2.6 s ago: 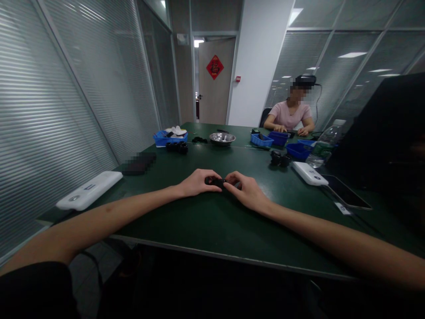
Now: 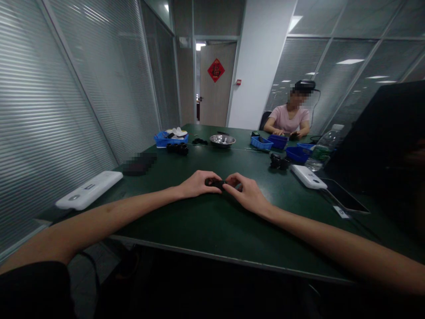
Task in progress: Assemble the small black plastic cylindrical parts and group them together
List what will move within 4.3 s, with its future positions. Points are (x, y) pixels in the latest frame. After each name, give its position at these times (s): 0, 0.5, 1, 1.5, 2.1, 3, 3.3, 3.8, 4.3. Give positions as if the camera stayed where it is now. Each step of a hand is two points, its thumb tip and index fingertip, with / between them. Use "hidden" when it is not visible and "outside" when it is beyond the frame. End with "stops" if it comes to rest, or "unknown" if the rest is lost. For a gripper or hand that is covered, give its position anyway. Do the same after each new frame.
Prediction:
black plastic cylindrical body: (214, 183) (214, 183) (216, 184) (218, 185) (219, 183) (221, 191) stops
left hand: (222, 193)/(222, 183) (222, 192)/(223, 182) (222, 192)/(224, 184) (222, 193)/(224, 183) (222, 190)/(224, 182) (227, 199)/(228, 189) stops
right hand: (225, 187)/(226, 183) (225, 187)/(226, 182) (226, 191)/(225, 182) (227, 191)/(223, 184) (226, 190)/(225, 180) (229, 195)/(228, 189) stops

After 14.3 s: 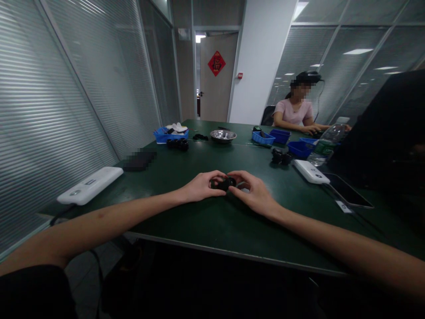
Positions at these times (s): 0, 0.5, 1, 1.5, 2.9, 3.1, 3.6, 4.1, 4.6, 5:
black plastic cylindrical body: (219, 184) (214, 181) (218, 182) (218, 182) (216, 186) (218, 186) (218, 188) (242, 171) (266, 158) (267, 157)
small black plastic cylindrical cap: (231, 183) (234, 187) (233, 187) (233, 187) (230, 181) (228, 185) (228, 190) (245, 171) (268, 158) (269, 158)
left hand: (226, 194)/(228, 179) (221, 189)/(224, 172) (217, 191)/(217, 171) (218, 191)/(217, 171) (226, 194)/(226, 187) (226, 195)/(228, 187) (223, 198)/(229, 189) (197, 157)/(200, 155) (181, 152)/(181, 149) (183, 152)/(176, 148)
right hand: (231, 188)/(228, 177) (234, 192)/(232, 180) (229, 196)/(232, 177) (229, 196)/(232, 177) (234, 188)/(226, 176) (231, 190)/(218, 177) (229, 195)/(215, 180) (246, 175)/(238, 163) (269, 160)/(264, 152) (269, 160)/(265, 151)

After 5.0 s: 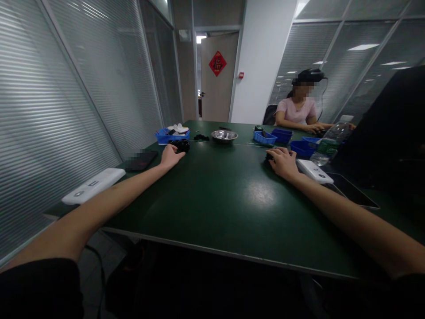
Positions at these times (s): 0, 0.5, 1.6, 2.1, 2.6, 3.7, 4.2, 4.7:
black plastic cylindrical body: (183, 147) (185, 143) (225, 187) stops
left hand: (184, 153)/(177, 149) (189, 149)/(180, 144) (228, 200)/(231, 191) stops
right hand: (271, 160)/(266, 151) (269, 159)/(266, 147) (230, 193)/(226, 182) (235, 196)/(228, 186) (235, 194)/(227, 186) (232, 195)/(229, 185) stops

